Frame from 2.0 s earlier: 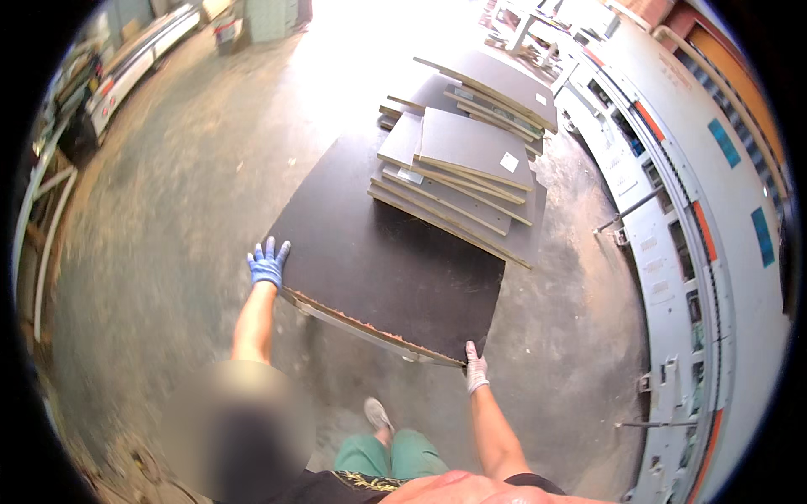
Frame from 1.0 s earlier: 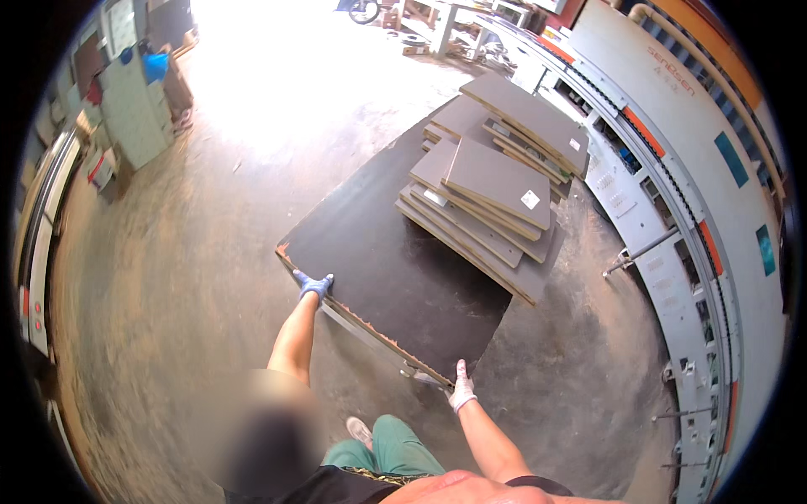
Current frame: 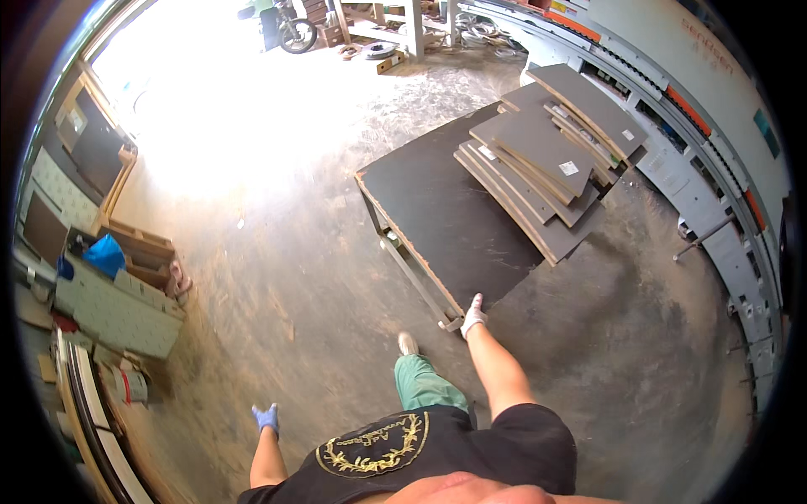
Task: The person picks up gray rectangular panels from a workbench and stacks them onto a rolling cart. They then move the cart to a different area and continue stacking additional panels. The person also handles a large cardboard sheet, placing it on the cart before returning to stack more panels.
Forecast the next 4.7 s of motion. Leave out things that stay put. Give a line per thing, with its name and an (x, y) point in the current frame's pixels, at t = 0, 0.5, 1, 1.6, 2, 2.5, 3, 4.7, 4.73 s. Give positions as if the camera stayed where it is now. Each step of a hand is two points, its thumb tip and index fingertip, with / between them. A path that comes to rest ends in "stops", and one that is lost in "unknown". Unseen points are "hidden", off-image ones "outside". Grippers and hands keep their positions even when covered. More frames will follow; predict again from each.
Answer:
black-topped rolling cart: (473, 208) (459, 159) (448, 141) (430, 106) (427, 93) (427, 89) (423, 60) (490, 51) (490, 51)
large gray panel: (593, 108) (585, 94) (590, 105) (569, 89) (559, 76) (560, 91) (535, 59) (543, 69) (543, 69)
left hand: (276, 401)/(256, 403) (241, 316)/(231, 323) (296, 140)/(291, 145) (361, 105)/(354, 119) (371, 84)/(373, 98) (359, 66)/(357, 70) (355, 48)/(352, 50) (514, 56)/(515, 63) (515, 56)/(516, 63)
right hand: (482, 289)/(479, 307) (456, 250)/(452, 277) (409, 222)/(406, 247) (383, 198)/(376, 216) (370, 147)/(364, 172) (351, 140)/(339, 161) (363, 85)/(358, 95) (419, 54)/(412, 60) (419, 48)/(410, 52)

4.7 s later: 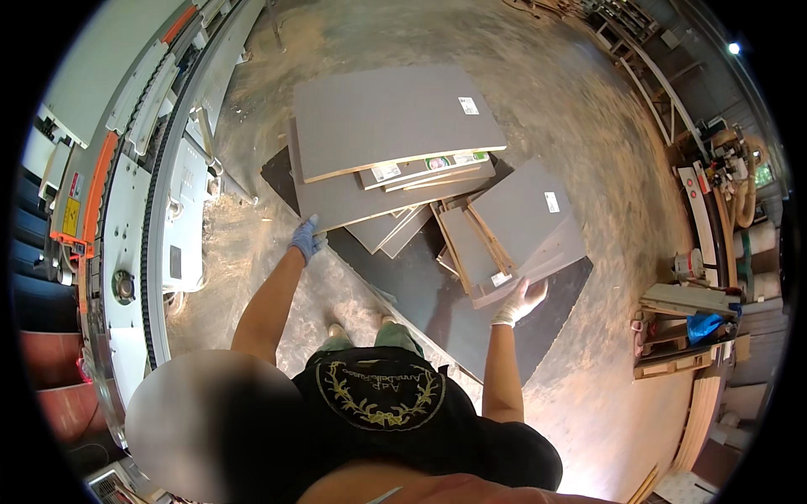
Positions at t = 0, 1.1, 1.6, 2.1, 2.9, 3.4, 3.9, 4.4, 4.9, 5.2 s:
large gray panel: (393, 118) (184, 310) (125, 324) (111, 274) (108, 137) stops
small gray panel: hidden hidden hidden hidden (440, 132) (247, 167) (121, 292) (114, 252) (98, 241) (118, 143)
left hand: (315, 215)/(314, 217) (151, 367)/(155, 362) (139, 334)/(146, 335) (120, 293)/(129, 283) (359, 180)/(347, 151) (249, 202)/(249, 195) (167, 284)/(170, 281) (144, 252)/(153, 250) (118, 243)/(129, 244) (177, 221)/(167, 214)
right hand: (528, 277)/(542, 277) (261, 266)/(263, 260) (159, 301)/(171, 300) (146, 256)/(154, 257) (480, 143)/(501, 143) (329, 223)/(324, 209) (268, 281)/(270, 276) (286, 274)/(289, 271) (288, 245)/(293, 242) (424, 168)/(445, 159)

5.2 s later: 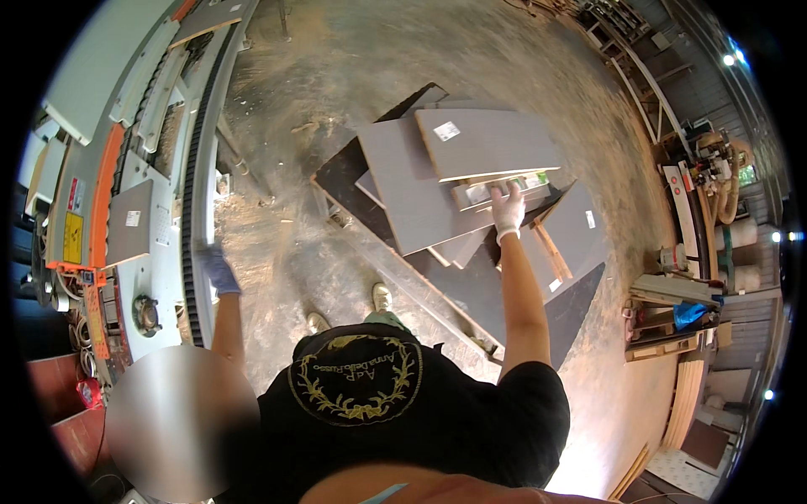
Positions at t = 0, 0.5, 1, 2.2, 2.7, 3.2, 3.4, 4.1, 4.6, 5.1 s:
long gray panel: (487, 142) (478, 142) (290, 286) (173, 278) outside stops
small gray panel: hidden hidden (508, 169) (508, 169) (478, 146) (465, 139) (457, 144) (161, 361) (146, 338) (131, 253)
left hand: (211, 247)/(196, 239) (419, 168)/(416, 170) (221, 313)/(220, 306) (147, 296)/(153, 296) (233, 253)/(209, 251) (417, 178)/(409, 172) (448, 165)/(441, 167) (178, 375)/(180, 370) (155, 347)/(163, 340) (132, 278)/(136, 305)
right hand: (494, 190)/(509, 182) (533, 173)/(544, 169) (392, 285)/(376, 265) (339, 268)/(336, 269) (510, 174)/(525, 168) (474, 210)/(489, 198) (441, 228)/(449, 213) (337, 289)/(331, 276) (323, 294)/(321, 282) (435, 226)/(447, 211)

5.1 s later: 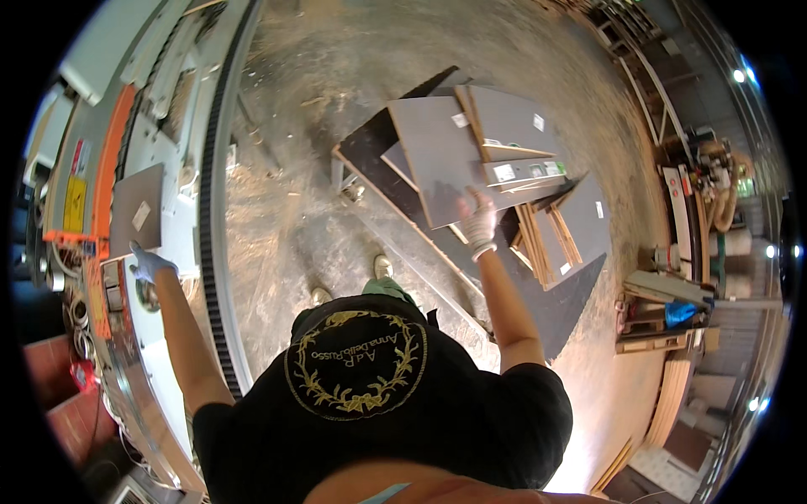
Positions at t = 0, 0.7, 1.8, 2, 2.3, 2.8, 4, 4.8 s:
small gray panel: (137, 210) (157, 79) (157, 79) (157, 79) (157, 79) hidden hidden hidden
small gray panel: (513, 122) (467, 110) (163, 327) (158, 306) (156, 290) (116, 304) (71, 213) (71, 213)
narrow gray strip with green sticker: (525, 171) (525, 171) (525, 171) (525, 171) (525, 171) (525, 171) (189, 375) (142, 368)
left hand: (134, 239)/(136, 269) (444, 118)/(430, 119) (167, 351)/(175, 346) (157, 329)/(163, 323) (153, 314)/(160, 312) (127, 321)/(132, 326) (188, 341)/(192, 336) (151, 348)/(157, 345)
right hand: (459, 203)/(471, 189) (507, 151)/(519, 141) (266, 310)/(259, 307) (281, 288)/(275, 285) (298, 262)/(294, 259) (368, 165)/(367, 158) (244, 335)/(202, 329) (171, 360)/(144, 348)

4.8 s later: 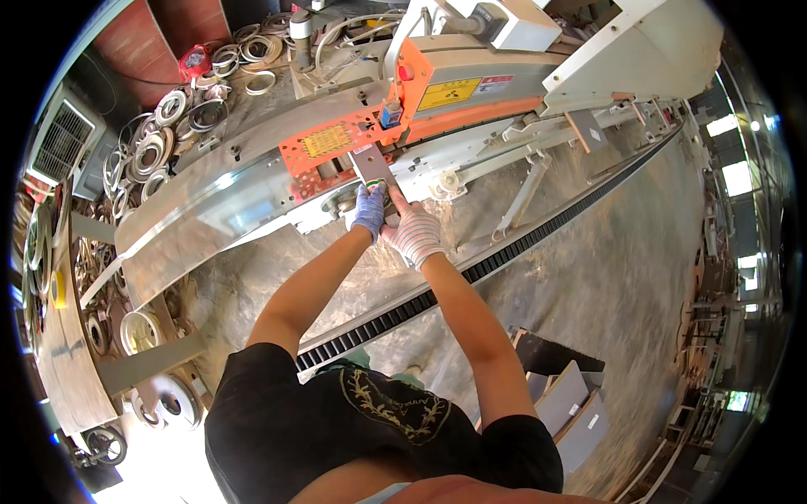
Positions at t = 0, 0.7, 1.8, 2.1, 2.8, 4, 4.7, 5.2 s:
narrow gray strip with green sticker: (376, 180) (659, 263) (659, 263) (659, 263) (659, 263) hidden hidden hidden
notched gray panel: (583, 431) (583, 431) (563, 444) (519, 378) (441, 227) (666, 326) stops
notched gray panel: hidden hidden (543, 491) (543, 491) (543, 491) (550, 474) (557, 483) (543, 490)
left hand: (381, 182)/(375, 182) (451, 174)/(440, 155) (521, 415)/(513, 408) (431, 325)/(429, 311) (371, 270)/(391, 240) (499, 411)/(518, 400) (518, 476)/(532, 463) (504, 485)/(515, 469)
right hand: (386, 231)/(397, 188) (532, 290)/(551, 276) (530, 471)/(529, 462) (516, 413)/(514, 391) (417, 252)/(414, 244) (531, 494)/outside (529, 485)/(532, 495) outside

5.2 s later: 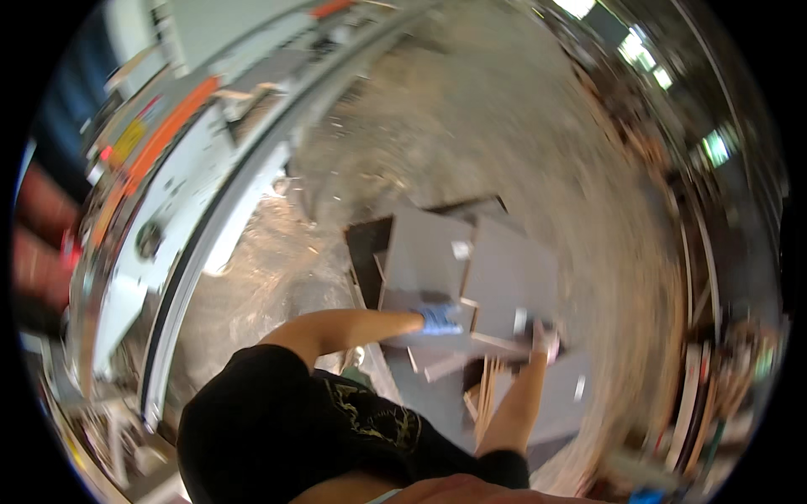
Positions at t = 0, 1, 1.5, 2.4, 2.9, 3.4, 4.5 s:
notched gray panel: (511, 283) (227, 285) (130, 296) (155, 209) (204, 103) stops
large gray panel: (426, 271) (426, 271) (426, 271) (426, 271) (453, 275) (404, 280) (155, 311)
left hand: (462, 331)/(459, 304) (200, 337)/(208, 329) (116, 339)/(126, 336) (139, 257)/(143, 256) (348, 314)/(350, 305) (294, 315)/(301, 305) (125, 335)/(132, 331)
right hand: (536, 321)/(552, 323) (297, 302)/(289, 294) (156, 305)/(157, 301) (177, 245)/(189, 230) (516, 314)/(539, 315) (491, 299)/(495, 306) (191, 352)/(209, 354)

